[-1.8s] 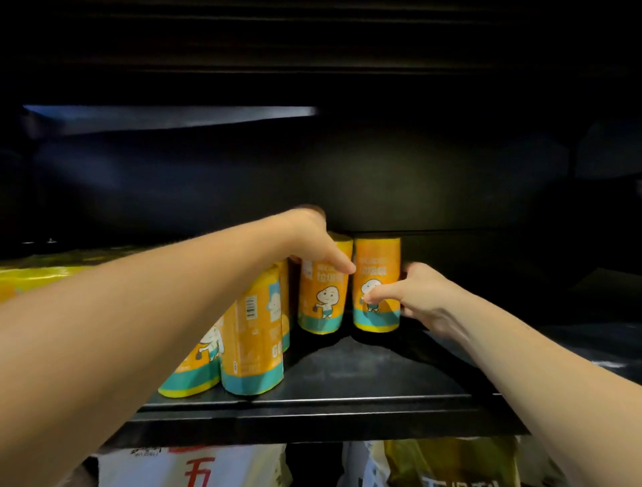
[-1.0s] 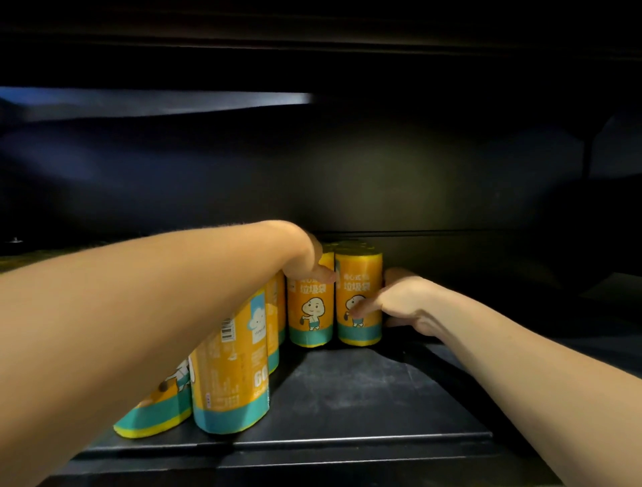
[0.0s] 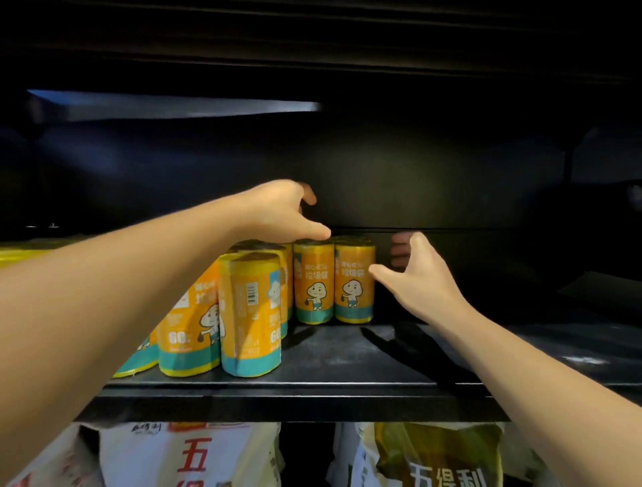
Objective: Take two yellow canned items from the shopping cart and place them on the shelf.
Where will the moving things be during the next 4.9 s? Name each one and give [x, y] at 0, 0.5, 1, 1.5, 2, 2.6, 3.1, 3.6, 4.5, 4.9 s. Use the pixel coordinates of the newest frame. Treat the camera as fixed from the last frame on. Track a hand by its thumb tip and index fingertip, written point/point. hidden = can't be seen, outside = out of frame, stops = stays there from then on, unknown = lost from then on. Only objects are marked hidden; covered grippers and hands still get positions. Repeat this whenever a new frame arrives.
left hand: [330, 229]/[316, 199] [216, 300]/[224, 270] outside unknown
right hand: [369, 265]/[394, 235] [254, 324]/[267, 291] outside unknown

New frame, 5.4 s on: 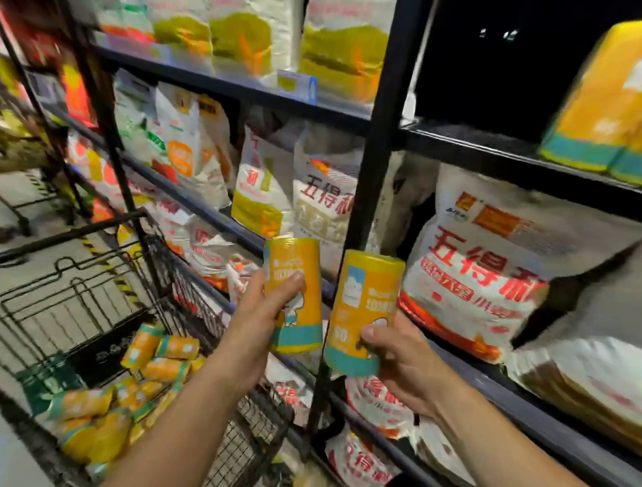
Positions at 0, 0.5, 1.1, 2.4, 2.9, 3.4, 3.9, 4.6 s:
yellow and teal bag roll: [294, 294] outside hidden outside outside outside outside outside
yellow and teal bag roll: [363, 313] outside hidden outside outside outside outside outside
left hand: [299, 279]/[296, 263] outside unknown
right hand: [355, 345]/[343, 302] outside unknown

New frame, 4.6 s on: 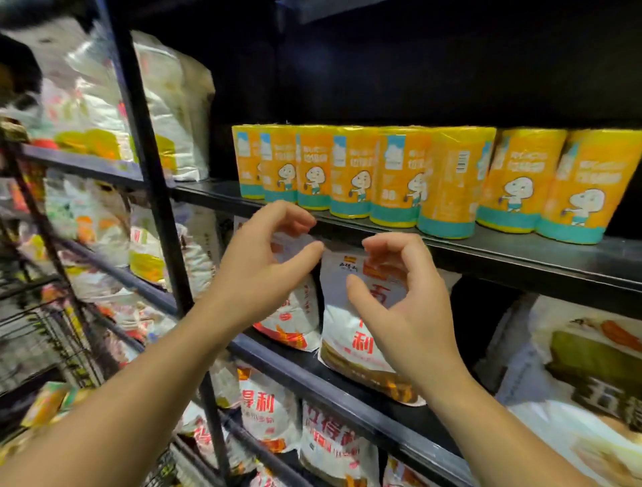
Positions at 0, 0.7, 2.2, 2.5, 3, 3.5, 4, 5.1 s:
yellow and teal bag roll: hidden outside outside [1, 468] outside outside outside [6, 311]
yellow and teal bag roll: [45, 405] [45, 405] [45, 405] [39, 407] [34, 410] [49, 425] [40, 401] [119, 302]
left hand: [323, 241]/[317, 224] [50, 354]/[43, 345] [3, 463]/outside [22, 458]/outside [7, 463]/outside outside outside [60, 288]/[71, 289]
right hand: [348, 276]/[362, 247] [69, 357]/[71, 336] [43, 405]/[55, 393] [41, 406]/[58, 384] [28, 412]/[45, 387] [42, 417]/[66, 420] [28, 414]/[36, 420] [110, 313]/[130, 297]

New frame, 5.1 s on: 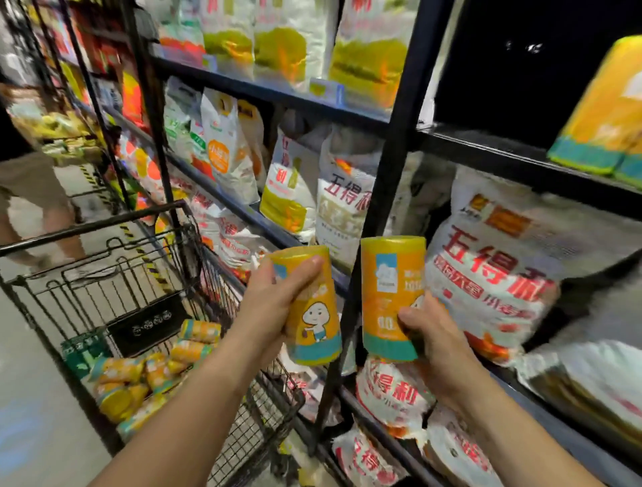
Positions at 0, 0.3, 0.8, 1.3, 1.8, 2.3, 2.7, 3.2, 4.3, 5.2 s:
yellow and teal bag roll: [308, 304] [478, 292] outside hidden hidden outside outside hidden hidden hidden
yellow and teal bag roll: [393, 298] [620, 304] hidden hidden hidden hidden hidden hidden hidden hidden
left hand: [327, 266]/[311, 260] [523, 246]/[472, 239] unknown
right hand: [392, 315]/[383, 285] [615, 326]/[570, 274] unknown

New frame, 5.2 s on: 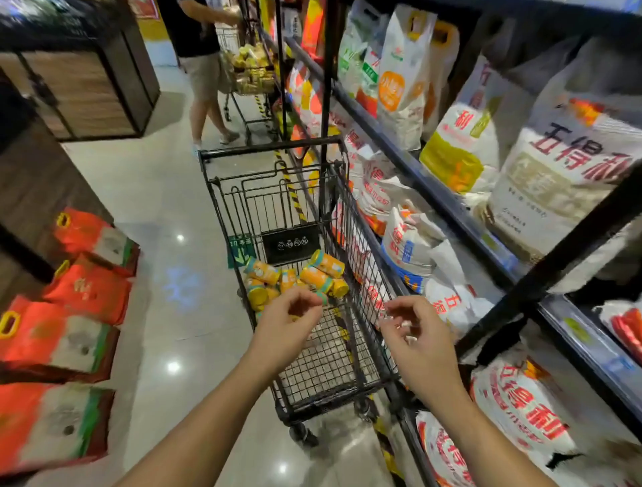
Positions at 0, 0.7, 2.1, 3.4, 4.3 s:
yellow and teal bag roll: hidden [282, 272] [278, 314] [294, 290] [485, 264]
yellow and teal bag roll: hidden [310, 269] [309, 310] [344, 295] [585, 310]
left hand: [320, 309]/[323, 307] [289, 286]/[290, 285] [278, 315]/[277, 300] [301, 273]/[285, 272] [513, 220]/[506, 219]
right hand: [381, 320]/[383, 310] [325, 280]/[328, 273] [321, 311]/[309, 304] [327, 294]/[340, 285] [566, 299]/[566, 282]

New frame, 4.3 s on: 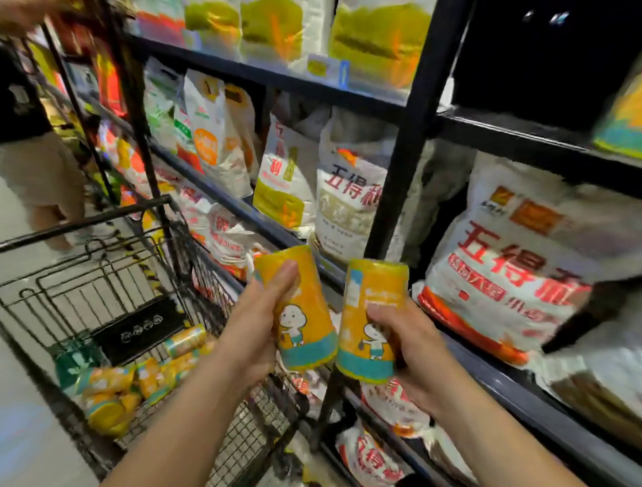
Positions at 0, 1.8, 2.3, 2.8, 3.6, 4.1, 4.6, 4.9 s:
yellow and teal bag roll: [296, 308] hidden hidden hidden outside outside outside outside
yellow and teal bag roll: [371, 320] hidden hidden hidden outside outside outside outside

